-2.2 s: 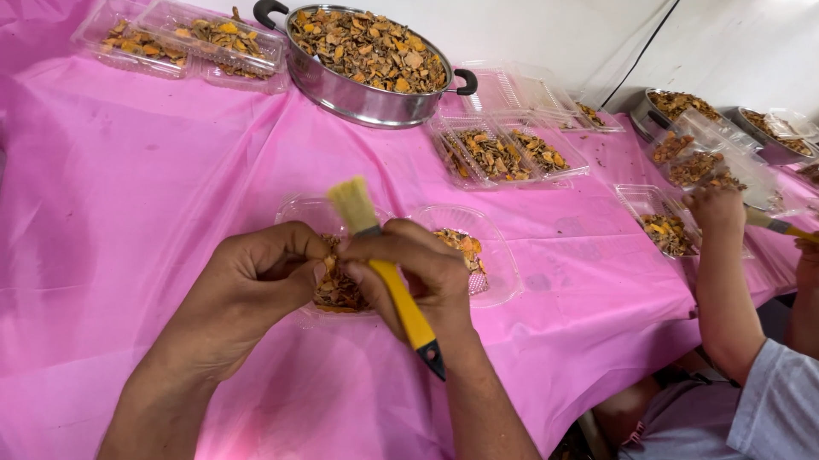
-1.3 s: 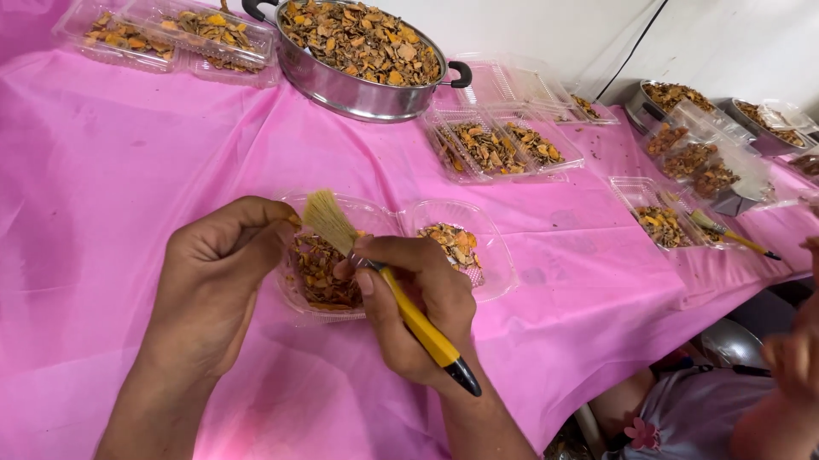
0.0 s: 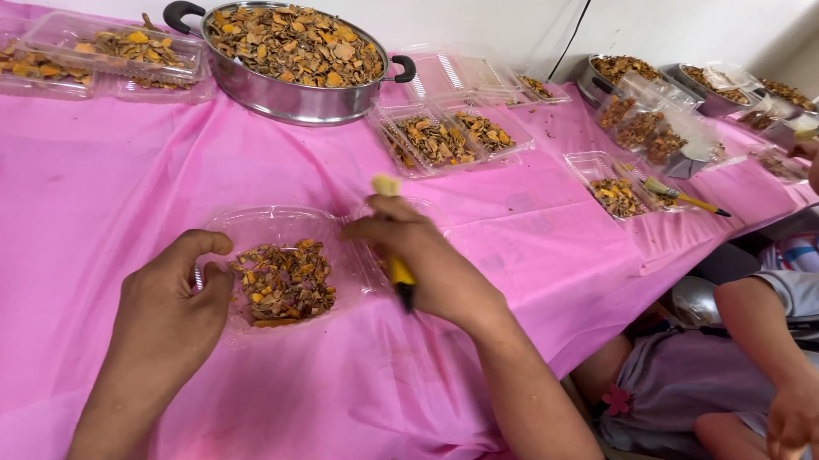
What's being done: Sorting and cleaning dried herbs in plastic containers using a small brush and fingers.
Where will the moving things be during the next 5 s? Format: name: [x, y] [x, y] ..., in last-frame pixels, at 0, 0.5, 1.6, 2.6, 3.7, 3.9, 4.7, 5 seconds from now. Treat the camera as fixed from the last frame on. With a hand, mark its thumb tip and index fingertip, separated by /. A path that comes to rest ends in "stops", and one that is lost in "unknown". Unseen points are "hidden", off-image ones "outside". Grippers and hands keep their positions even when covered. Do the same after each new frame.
small yellow-handled paintbrush: [395, 249] [319, 233] [333, 294] [336, 235] [330, 242] [332, 251] [312, 298] [313, 342]
small orange-brown dried herb piece: hidden hidden hidden hidden hidden hidden [257, 281] [246, 268]
left hand: [217, 272]/[236, 250] [229, 268]/[243, 252] [241, 266]/[244, 273] [224, 281]/[240, 263] [225, 283]/[235, 288] [233, 272]/[240, 262] [251, 283]/[249, 311] [253, 274]/[261, 283]
right hand: [398, 276]/[339, 235] [322, 247]/[307, 246] [260, 290]/[272, 256] [350, 257]/[296, 248] [327, 280]/[309, 263] [296, 260]/[293, 262] [285, 292]/[269, 293] [276, 327]/[271, 279]

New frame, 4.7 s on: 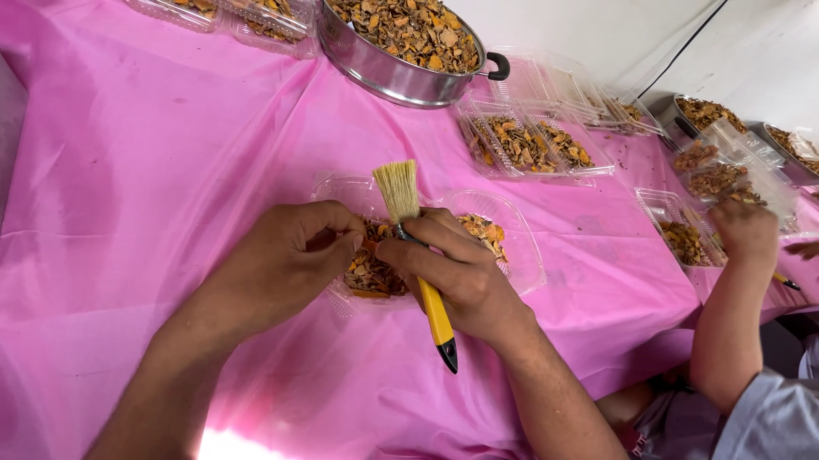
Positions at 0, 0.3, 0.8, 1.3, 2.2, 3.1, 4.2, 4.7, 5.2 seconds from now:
small yellow-handled paintbrush: [420, 267] [422, 310] [442, 299] [404, 266] [444, 298] [517, 238] [427, 223] [423, 256] [455, 281]
small orange-brown dried herb piece: [366, 239] [349, 224] [350, 223] [360, 225] [351, 219] hidden hidden hidden hidden
bright orange dried herb slice: hidden hidden hidden hidden hidden hidden [371, 228] [354, 219] [349, 219]
left hand: [353, 240]/[350, 266] [355, 232]/[360, 242] [336, 232]/[335, 242] [340, 229]/[349, 242] [345, 239]/[354, 245] [328, 228]/[330, 205] [311, 227]/[327, 203] [339, 234]/[361, 239] [336, 235]/[348, 240]
right hand: [397, 256]/[378, 253] [386, 287]/[394, 239] [408, 260]/[415, 232] [369, 235]/[366, 222] [402, 271]/[405, 242] [488, 206]/[470, 194] [367, 218]/[365, 219] [368, 228]/[366, 221] [401, 250]/[412, 252]

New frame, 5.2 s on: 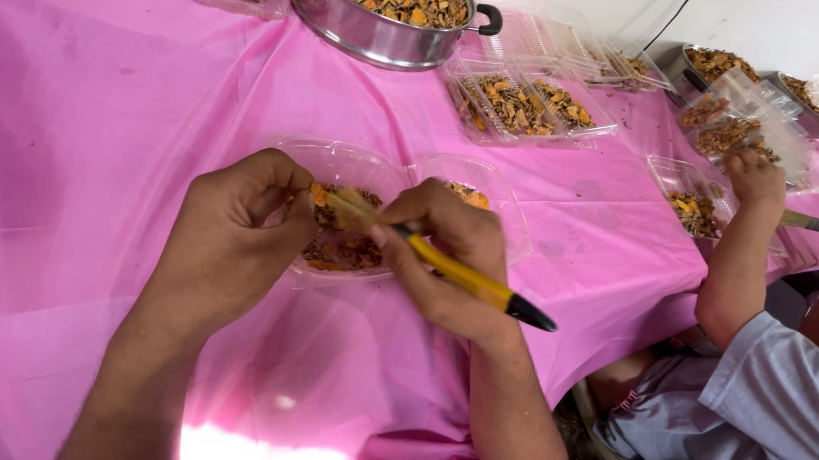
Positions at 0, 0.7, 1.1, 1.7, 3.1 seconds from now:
small yellow-handled paintbrush: [435, 258] [434, 255] [408, 236] [404, 227] [417, 289]
bright orange dried herb slice: [317, 194] [318, 189] [322, 195] [337, 200] [304, 177]
left hand: [304, 213]/[318, 218] [302, 211]/[313, 212] [308, 214]/[313, 223] [325, 209]/[348, 201] [298, 185]/[320, 196]
right hand: [374, 227]/[386, 229] [394, 223]/[398, 198] [354, 211]/[356, 198] [352, 210]/[347, 200] [378, 265]/[368, 235]

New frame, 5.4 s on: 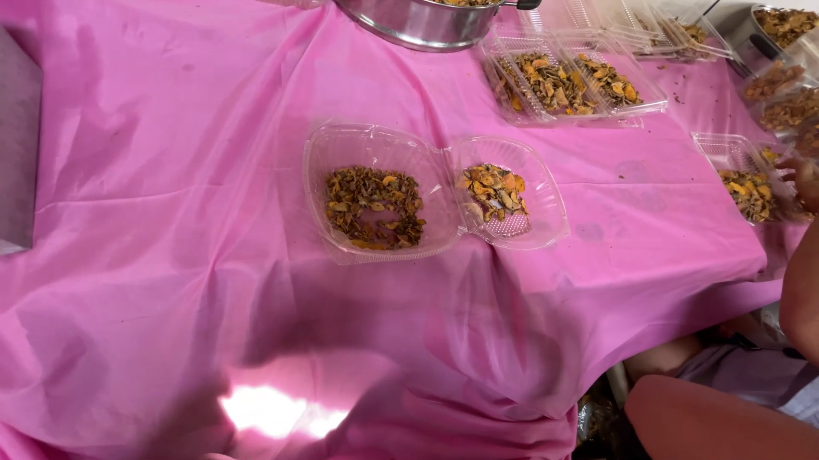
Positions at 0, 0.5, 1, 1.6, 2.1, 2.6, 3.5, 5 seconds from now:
small yellow-handled paintbrush: hidden hidden hidden [422, 169] [374, 167] [373, 165] [430, 179] [448, 193]

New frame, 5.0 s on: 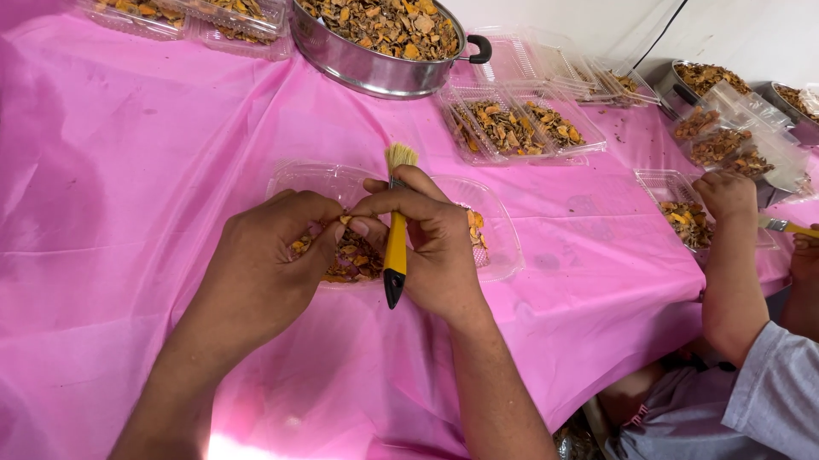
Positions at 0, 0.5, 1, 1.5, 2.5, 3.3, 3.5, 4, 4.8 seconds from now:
small yellow-handled paintbrush: [398, 226] [388, 234] [447, 278] [394, 301] [392, 225] [398, 239] [430, 253] [416, 258] [437, 219]
small brown dried herb piece: [344, 220] [333, 210] [315, 200] [295, 191] [337, 220] [343, 233] [326, 217] [312, 224] hidden
left hand: [331, 230]/[348, 230] [325, 238]/[326, 230] [316, 221]/[318, 227] [291, 195]/[301, 203] [328, 225]/[339, 241] [334, 246]/[350, 248] [311, 231]/[313, 256] [305, 225]/[301, 249] [330, 239]/[347, 245]
right hand: [352, 223]/[351, 211] [353, 219]/[341, 202] [429, 252]/[416, 218] [375, 266]/[361, 238] [351, 225]/[346, 213] [355, 234]/[348, 208] [401, 245]/[398, 193] [390, 259]/[375, 238] [398, 212]/[391, 218]

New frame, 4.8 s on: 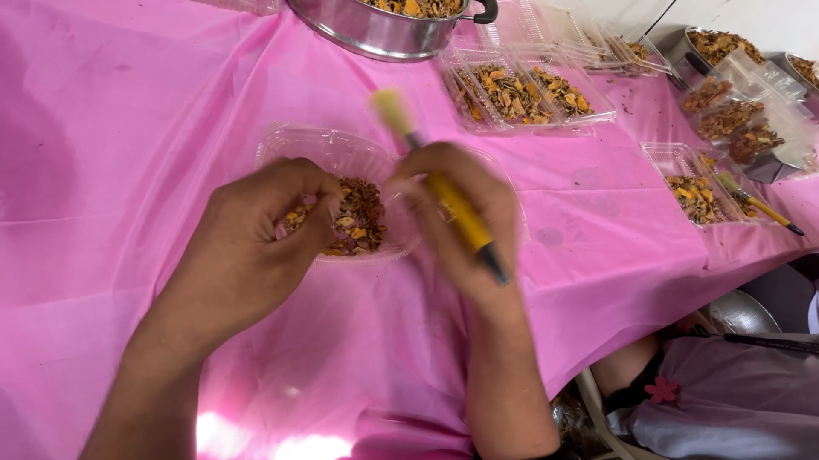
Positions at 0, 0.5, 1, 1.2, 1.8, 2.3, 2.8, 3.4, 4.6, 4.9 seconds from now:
small yellow-handled paintbrush: [442, 187] [428, 199] [388, 196] [396, 213] [408, 240] [409, 237] [407, 240] [478, 231] [405, 279] [425, 251]
yellow-orange dried herb slice: hidden hidden hidden [345, 203] [334, 211] [332, 218] [334, 219] [324, 206] [299, 177] [301, 183]
left hand: [325, 209]/[344, 215] [276, 205]/[285, 161] [270, 200]/[283, 163] [278, 181]/[282, 180] [329, 210]/[357, 218] [320, 223]/[324, 242] [325, 232]/[342, 249] [306, 232]/[297, 240] [289, 201]/[270, 221] [286, 202]/[282, 218]
right hand: [399, 178]/[391, 186] [378, 238]/[362, 208] [351, 233]/[350, 232] [352, 202]/[352, 203] [347, 214]/[348, 203] [341, 216]/[350, 200] [346, 211]/[346, 203] [439, 205]/[404, 209] [358, 252]/[370, 215] [386, 224]/[360, 200]

